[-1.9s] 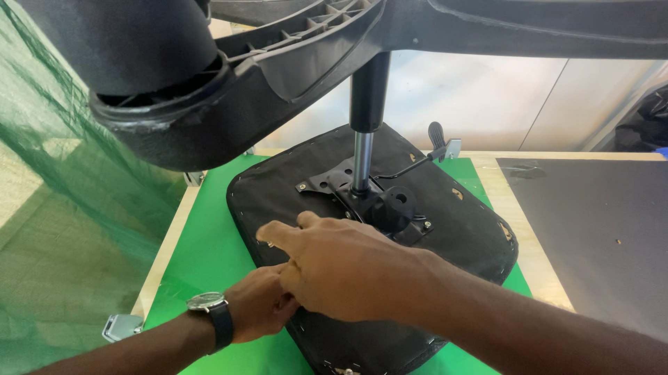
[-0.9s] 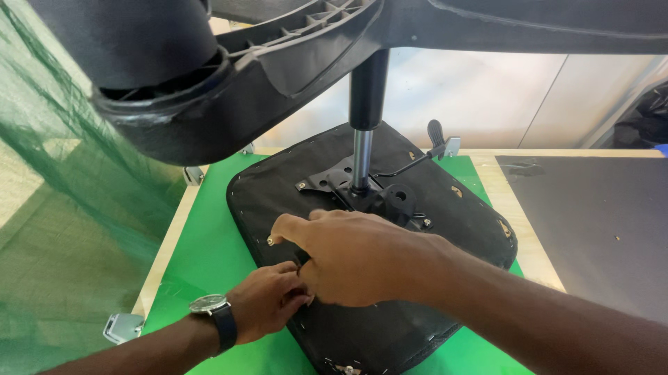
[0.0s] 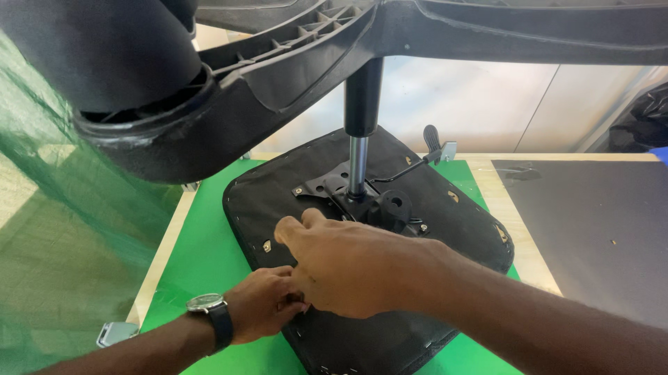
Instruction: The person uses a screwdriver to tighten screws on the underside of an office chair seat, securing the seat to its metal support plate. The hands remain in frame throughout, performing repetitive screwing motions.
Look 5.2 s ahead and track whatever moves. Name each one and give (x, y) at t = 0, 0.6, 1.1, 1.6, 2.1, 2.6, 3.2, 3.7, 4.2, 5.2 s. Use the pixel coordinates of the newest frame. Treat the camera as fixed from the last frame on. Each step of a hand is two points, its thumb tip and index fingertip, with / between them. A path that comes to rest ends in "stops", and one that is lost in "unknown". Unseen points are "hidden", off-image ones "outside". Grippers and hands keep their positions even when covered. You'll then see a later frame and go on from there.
black-handled screwdriver: (315, 274) (320, 274) (279, 267) (310, 279) (311, 281) (313, 283) (274, 254) (302, 288) (296, 247) (299, 263)
right hand: (302, 289)/(293, 240) (316, 242)/(354, 264) (280, 285)/(263, 269) (287, 231)/(333, 264) (298, 287)/(298, 240) (310, 252)/(340, 264) (282, 276)/(323, 258) (290, 245)/(319, 245) (274, 257)/(319, 243) (273, 243)/(321, 256)

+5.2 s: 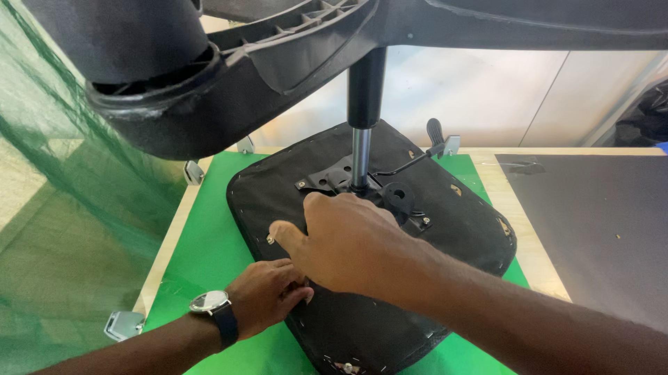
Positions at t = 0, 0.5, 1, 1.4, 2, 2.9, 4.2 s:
black-handled screwdriver: (302, 254) (303, 262) (296, 267) (313, 264) (311, 261) (316, 244) (311, 251)
right hand: (277, 232)/(324, 246) (295, 242)/(319, 241) (303, 282)/(284, 244) (296, 255)/(334, 244) (298, 245)/(345, 245) (309, 249)/(300, 214) (326, 253)/(296, 222)

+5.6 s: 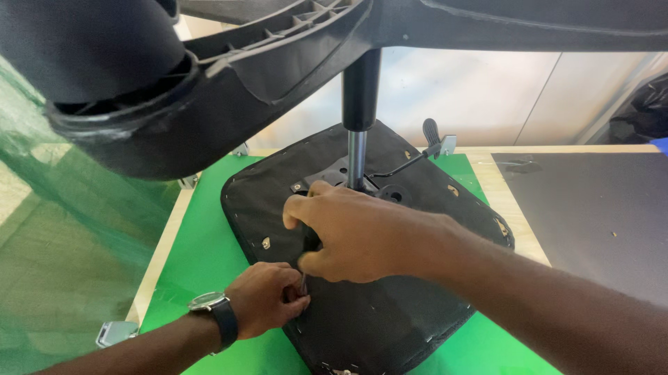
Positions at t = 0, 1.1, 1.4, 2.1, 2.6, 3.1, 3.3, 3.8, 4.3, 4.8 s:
black-handled screwdriver: (311, 248) (305, 256) (304, 274) (306, 260) (314, 260) (319, 265) (323, 264) (313, 256) (308, 273) (315, 254)
right hand: (311, 262)/(298, 226) (309, 260)/(301, 235) (281, 270)/(339, 257) (300, 255)/(289, 226) (329, 269)/(303, 242) (311, 251)/(353, 242) (309, 243)/(359, 247) (332, 252)/(309, 234) (294, 255)/(341, 249) (335, 260)/(303, 234)

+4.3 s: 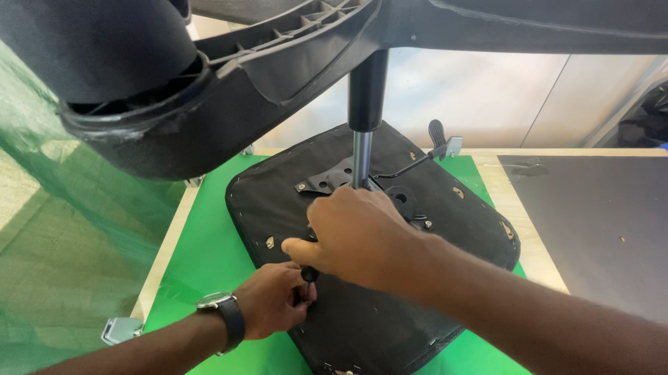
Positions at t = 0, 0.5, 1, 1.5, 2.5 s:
black-handled screwdriver: (310, 271) (318, 252) (312, 265) (315, 252) (326, 268)
right hand: (296, 253)/(344, 247) (338, 258)/(305, 232) (292, 245)/(337, 239) (337, 256)/(314, 223) (328, 237)/(368, 263)

